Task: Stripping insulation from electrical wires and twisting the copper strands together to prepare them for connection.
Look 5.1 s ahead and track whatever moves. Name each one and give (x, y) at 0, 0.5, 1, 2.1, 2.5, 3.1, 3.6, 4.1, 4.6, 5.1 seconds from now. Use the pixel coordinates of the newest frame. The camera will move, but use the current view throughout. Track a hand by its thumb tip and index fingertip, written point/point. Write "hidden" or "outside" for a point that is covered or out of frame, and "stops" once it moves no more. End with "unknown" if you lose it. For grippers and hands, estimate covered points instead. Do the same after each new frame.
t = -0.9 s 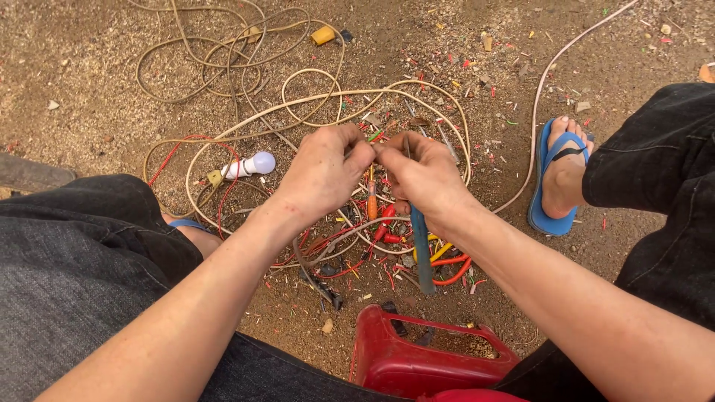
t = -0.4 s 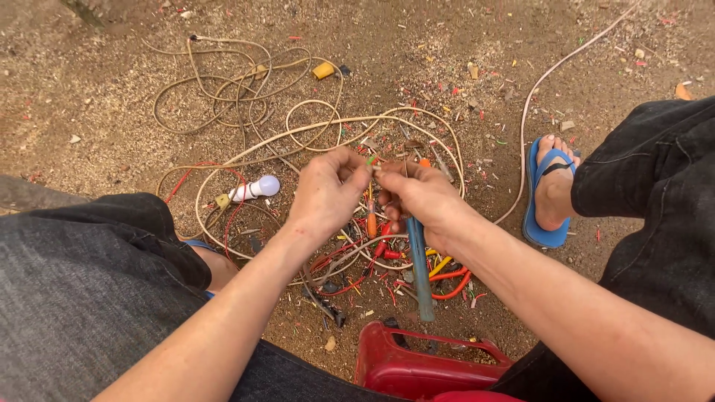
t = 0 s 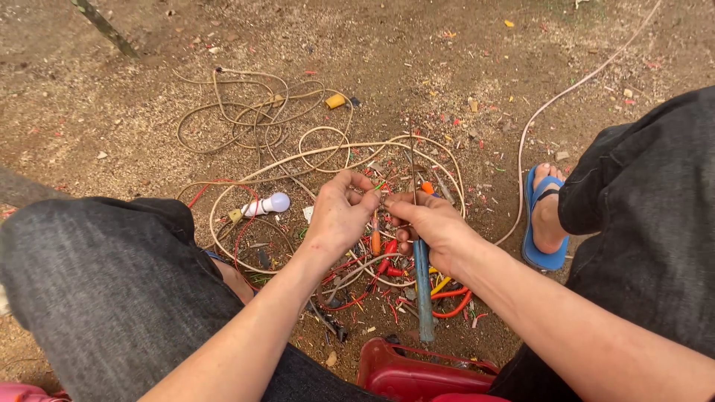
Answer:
knife with blue handle: (419, 234) (403, 260) (402, 259) (438, 234) (419, 194) (409, 208) (398, 210) (393, 209) (388, 215) (398, 222)
short grey multi-core cable: (317, 285) (305, 290) (320, 284) (346, 245) (317, 267) (300, 241) (293, 235) (286, 235) (285, 237) (292, 250)
left hand: (376, 198)/(373, 192) (348, 204)/(349, 199) (359, 204)/(366, 198) (388, 163)/(387, 164) (368, 138)/(376, 131) (356, 158)/(367, 169) (347, 178)/(357, 194) (346, 182)/(357, 192) (351, 193)/(359, 202) (351, 187)/(356, 203)
right hand: (387, 205)/(391, 203) (368, 192)/(362, 206) (372, 201)/(383, 207) (417, 177)/(402, 160) (402, 138)/(371, 146) (377, 176)/(357, 149) (371, 194)/(356, 171) (367, 193)/(351, 174) (364, 200)/(357, 188) (365, 194)/(351, 179)

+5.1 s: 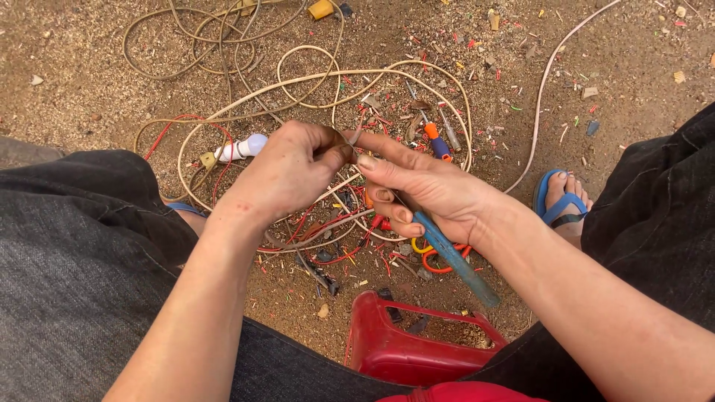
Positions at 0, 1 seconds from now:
knife with blue handle: (407, 204) (357, 179)
short grey multi-core cable: (269, 237) (284, 210)
left hand: (345, 152)/(352, 173) (306, 126)/(326, 156)
right hand: (364, 169)/(345, 140) (491, 89)/(506, 35)

